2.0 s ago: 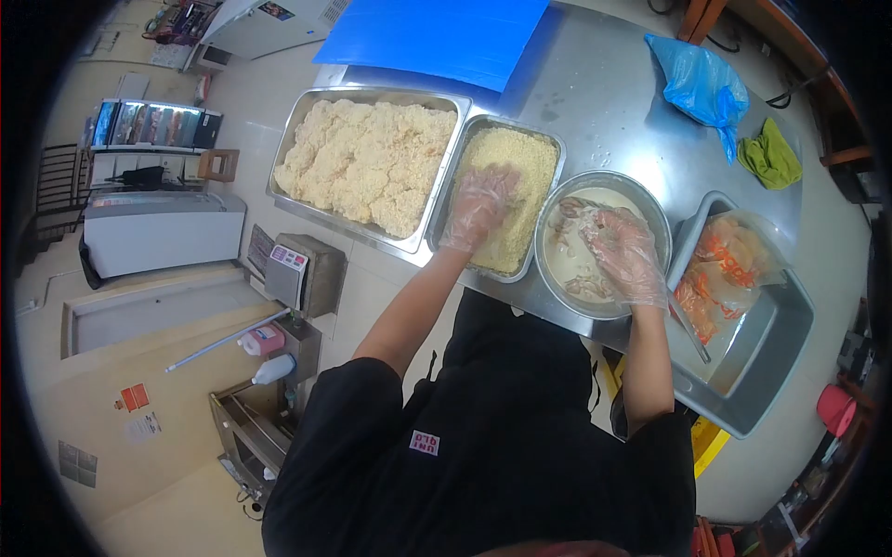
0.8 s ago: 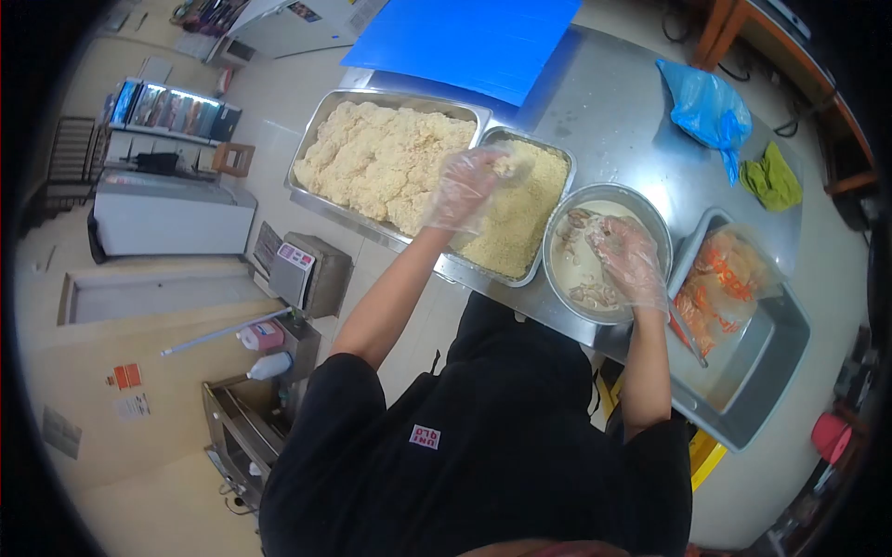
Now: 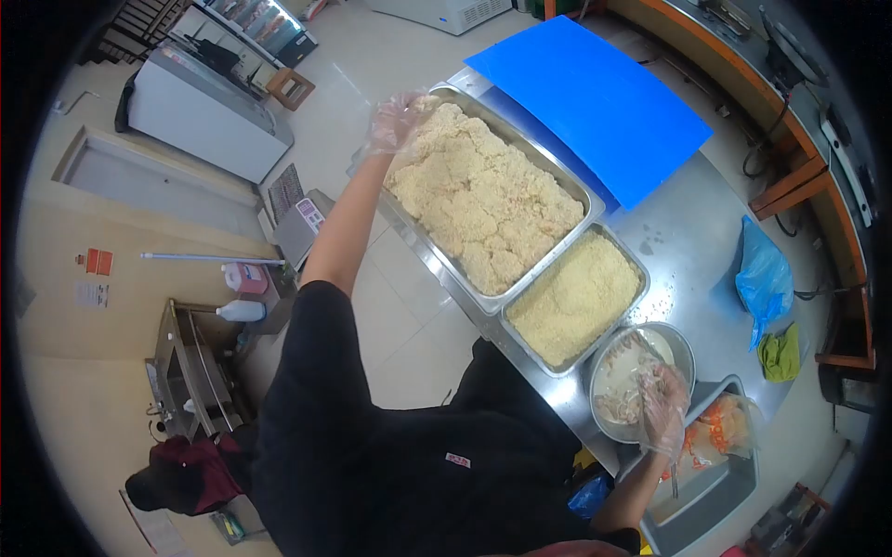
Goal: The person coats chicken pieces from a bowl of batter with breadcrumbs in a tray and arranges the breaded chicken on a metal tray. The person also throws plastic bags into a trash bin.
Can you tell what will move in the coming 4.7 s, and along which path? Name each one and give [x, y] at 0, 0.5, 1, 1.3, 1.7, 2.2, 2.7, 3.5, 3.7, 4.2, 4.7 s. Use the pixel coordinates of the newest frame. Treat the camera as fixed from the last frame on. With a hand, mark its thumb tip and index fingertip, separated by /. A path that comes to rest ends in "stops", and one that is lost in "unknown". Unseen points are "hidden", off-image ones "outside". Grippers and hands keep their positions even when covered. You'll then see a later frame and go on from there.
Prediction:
breaded chicken piece: [417, 109] [425, 133] hidden hidden hidden hidden hidden hidden hidden hidden hidden
battered chicken piece: hidden hidden hidden hidden hidden [614, 405] [632, 395] [626, 389] [629, 394] [627, 389] [631, 402]
left hand: [421, 111]/[423, 103] [427, 136]/[422, 123] [432, 138]/[435, 124] [499, 145]/[498, 120] [607, 313]/[622, 284] [559, 318]/[573, 294] [558, 315]/[572, 295] [558, 312]/[570, 296] [558, 312]/[570, 297] [563, 328]/[576, 307] [565, 336]/[582, 321]
right hand: [643, 379]/[654, 370] [631, 363]/[642, 360] [641, 396]/[656, 395] [643, 399]/[655, 397] [627, 407]/[634, 401] [619, 407]/[624, 400] [635, 391]/[640, 392] [626, 391]/[629, 377] [632, 397]/[638, 381] [630, 398]/[630, 380] [642, 398]/[651, 386]

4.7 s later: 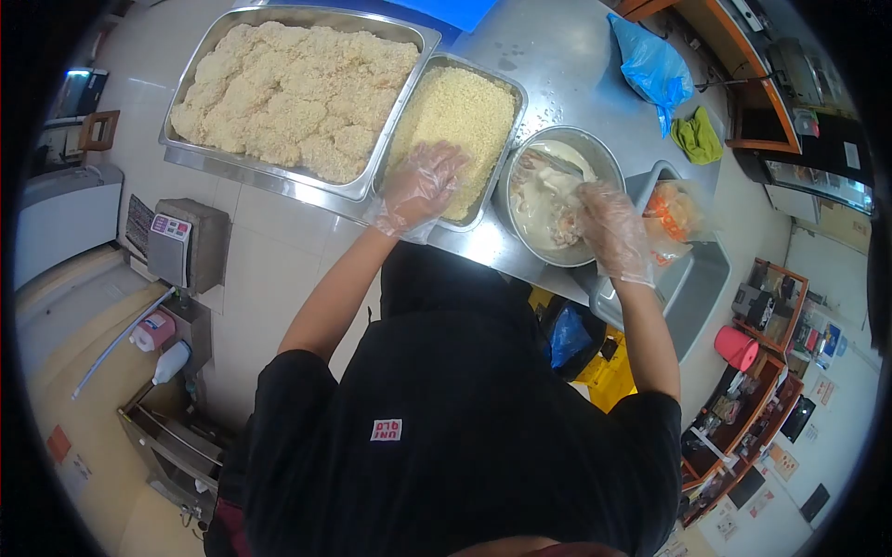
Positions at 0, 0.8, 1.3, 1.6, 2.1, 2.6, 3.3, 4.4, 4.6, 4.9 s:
battered chicken piece: [567, 220] [571, 225] [569, 228] [569, 229] [570, 228] [573, 225] [580, 214] [582, 194] [580, 194] [602, 181]
left hand: [455, 182]/[466, 158] [474, 141]/[471, 117] [491, 166]/[492, 126] [507, 142]/[515, 110] [485, 123]/[480, 88] [460, 174]/[448, 129] [457, 194]/[443, 145] stops
right hand: [577, 211]/[581, 194] [592, 222]/[591, 200] [589, 226]/[591, 206] [592, 232]/[594, 210] [593, 235]/[596, 214] [592, 226]/[594, 205] [610, 218]/[616, 195] [610, 197]/[615, 178] [611, 201]/[616, 180] [648, 201]/[656, 179]

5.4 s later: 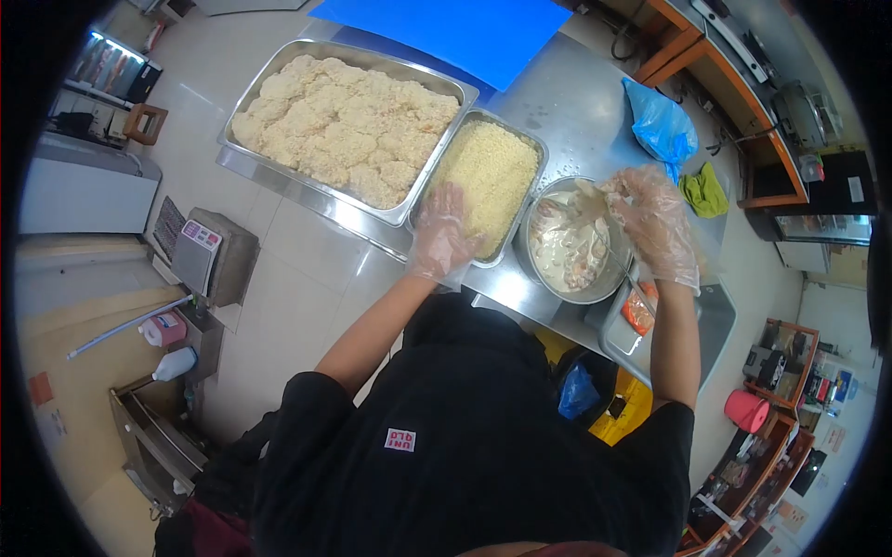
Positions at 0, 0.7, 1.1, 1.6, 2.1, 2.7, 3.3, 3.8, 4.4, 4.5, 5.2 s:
battered chicken piece: [591, 206] [490, 172] [491, 167] [491, 167] [491, 167] [489, 160] [484, 171] [485, 174] [492, 167] stops
left hand: [482, 235]/[456, 188] [484, 245]/[438, 189] [487, 250]/[441, 187] [462, 220]/[442, 193] [489, 184]/[468, 156] [492, 171]/[479, 144] [495, 192]/[477, 166] [496, 195]/[469, 163] [523, 195]/[503, 151] [524, 183]/[502, 139] [463, 177]/[459, 152]
right hand: [617, 198]/[619, 182] [508, 188]/[509, 183] [579, 208]/[584, 191] [581, 212]/[582, 198] stops

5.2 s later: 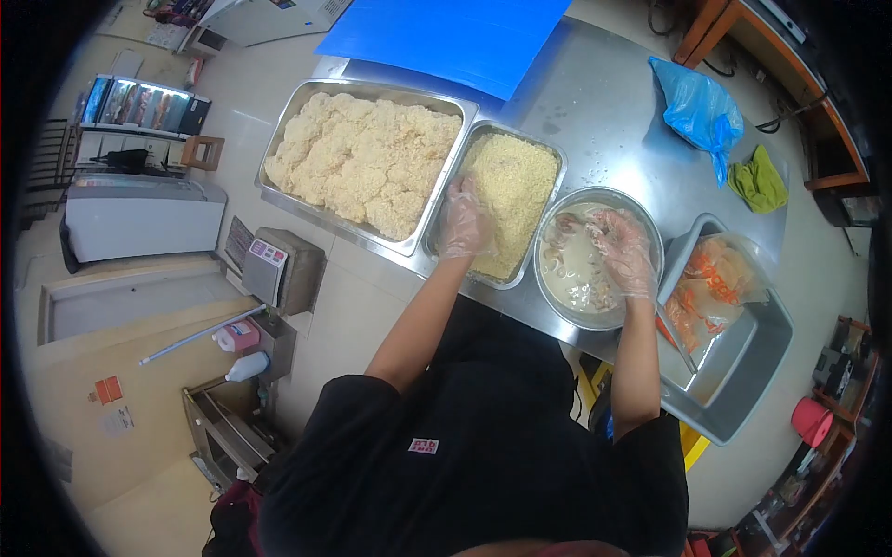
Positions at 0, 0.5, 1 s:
left hand: [476, 198]/[470, 172] [504, 172]/[500, 148] [542, 196]/[519, 155]

